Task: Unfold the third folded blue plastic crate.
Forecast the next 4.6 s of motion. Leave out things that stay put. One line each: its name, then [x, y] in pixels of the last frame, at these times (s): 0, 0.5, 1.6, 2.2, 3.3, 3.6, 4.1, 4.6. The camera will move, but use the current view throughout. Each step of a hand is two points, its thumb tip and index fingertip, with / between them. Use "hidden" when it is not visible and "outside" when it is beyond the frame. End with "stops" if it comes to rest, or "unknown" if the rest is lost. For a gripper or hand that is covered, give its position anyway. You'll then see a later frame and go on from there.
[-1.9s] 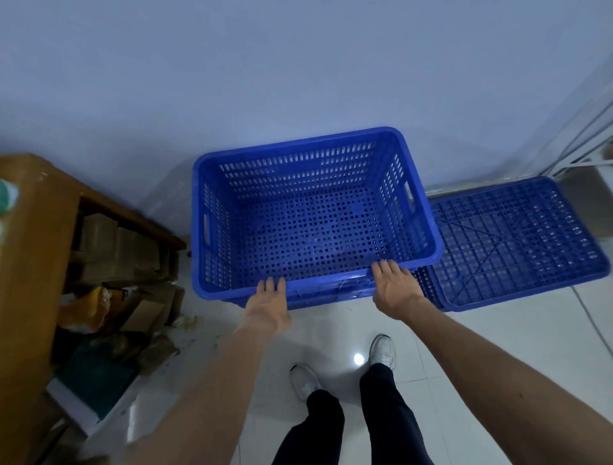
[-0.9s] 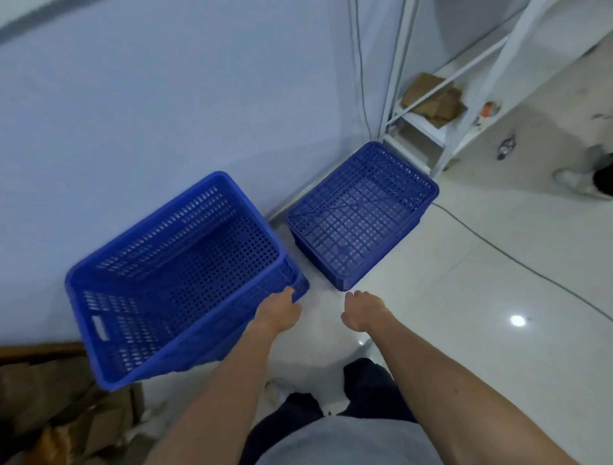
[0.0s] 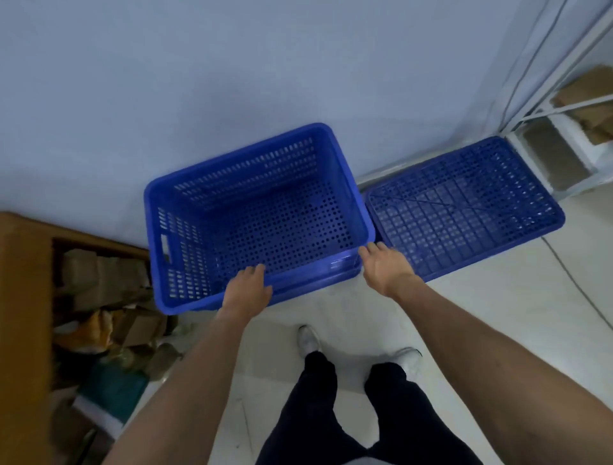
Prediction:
blue perforated plastic crate: [261, 222] [257, 219] [265, 217] [258, 180] stops
left hand: [269, 283]/[261, 266] [212, 302]/[217, 296] [219, 300]/[225, 297] [293, 277]/[304, 264] [468, 255]/[469, 252] [474, 204]/[469, 203] [419, 184]/[418, 170] [414, 180]/[407, 170]
right hand: [371, 264]/[365, 251] [332, 260]/[324, 249] [331, 266]/[325, 241] [363, 294]/[374, 268] [542, 354]/[539, 342] [507, 306]/[504, 304] [466, 262]/[477, 269] [479, 258]/[480, 264]

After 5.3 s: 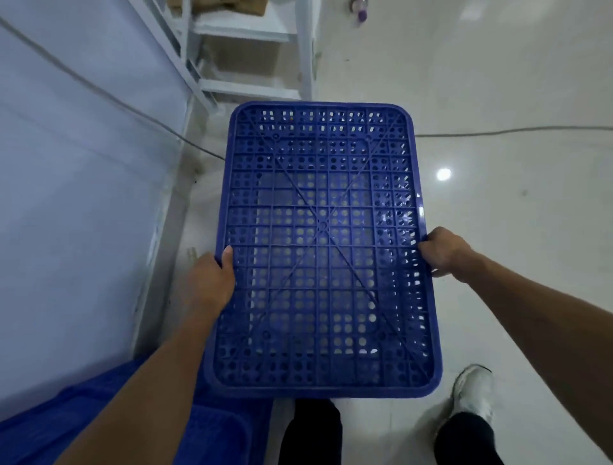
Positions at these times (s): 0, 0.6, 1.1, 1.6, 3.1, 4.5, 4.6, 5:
blue perforated plastic crate: [323, 240] [483, 272] [513, 256] [537, 258] [448, 255] [547, 263] [552, 268] [449, 264]
left hand: [228, 248]/[221, 275] [381, 265]/[366, 286] [411, 266]/[393, 267] [467, 284]/[441, 273] [349, 276]/[348, 273] [522, 290]/[520, 292] [549, 289]/[532, 291] [365, 291]/[354, 277]
right hand: [423, 246]/[419, 252] [593, 287]/[588, 290] outside outside [510, 329]/[496, 338] [535, 334]/[531, 338] [502, 335]/[513, 340] [436, 341]/[436, 327]

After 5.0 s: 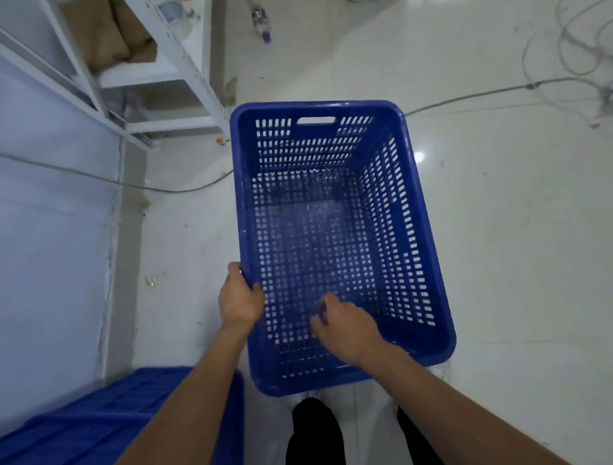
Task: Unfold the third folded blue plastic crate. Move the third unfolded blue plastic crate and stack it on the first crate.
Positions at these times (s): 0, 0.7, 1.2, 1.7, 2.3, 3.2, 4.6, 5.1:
blue perforated plastic crate: [330, 244] [311, 248] [310, 247] [321, 259] [412, 320] hidden hidden hidden
left hand: [258, 282]/[247, 272] [240, 287]/[235, 285] [236, 274]/[227, 268] [235, 280]/[231, 279] [201, 330]/[188, 341] unknown
right hand: [310, 313]/[320, 302] [383, 253]/[386, 248] [393, 233]/[406, 225] [405, 243]/[418, 233] [600, 208]/outside unknown

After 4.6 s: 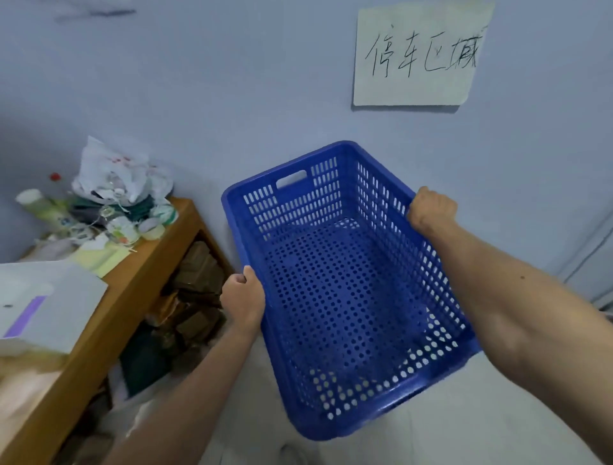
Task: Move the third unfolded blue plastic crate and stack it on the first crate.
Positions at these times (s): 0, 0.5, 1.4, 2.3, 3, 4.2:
blue perforated plastic crate: [350, 288] [346, 269] [351, 237] [340, 223] [329, 232] [329, 225]
left hand: [245, 267]/[253, 286] [268, 292]/[273, 301] [326, 268]/[332, 282] [339, 266]/[303, 263] [278, 271]/[267, 267] [279, 265]/[274, 261]
right hand: [420, 211]/[426, 204] [369, 169]/[384, 168] [349, 167]/[354, 160] [338, 197]/[347, 179] [382, 286]/[377, 270] [374, 275]/[375, 266]

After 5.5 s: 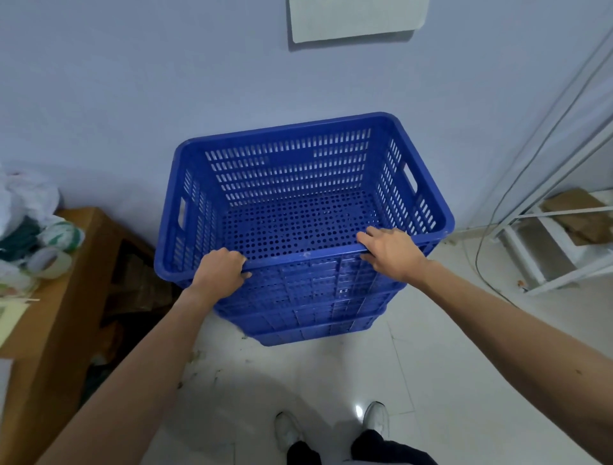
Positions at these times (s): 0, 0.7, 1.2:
blue perforated plastic crate: [302, 203] [316, 209] [321, 216]
left hand: [249, 270]/[236, 272] [271, 291]/[247, 260] [289, 320]/[268, 265]
right hand: [361, 252]/[362, 240] [363, 254]/[360, 239] [383, 281]/[373, 234]

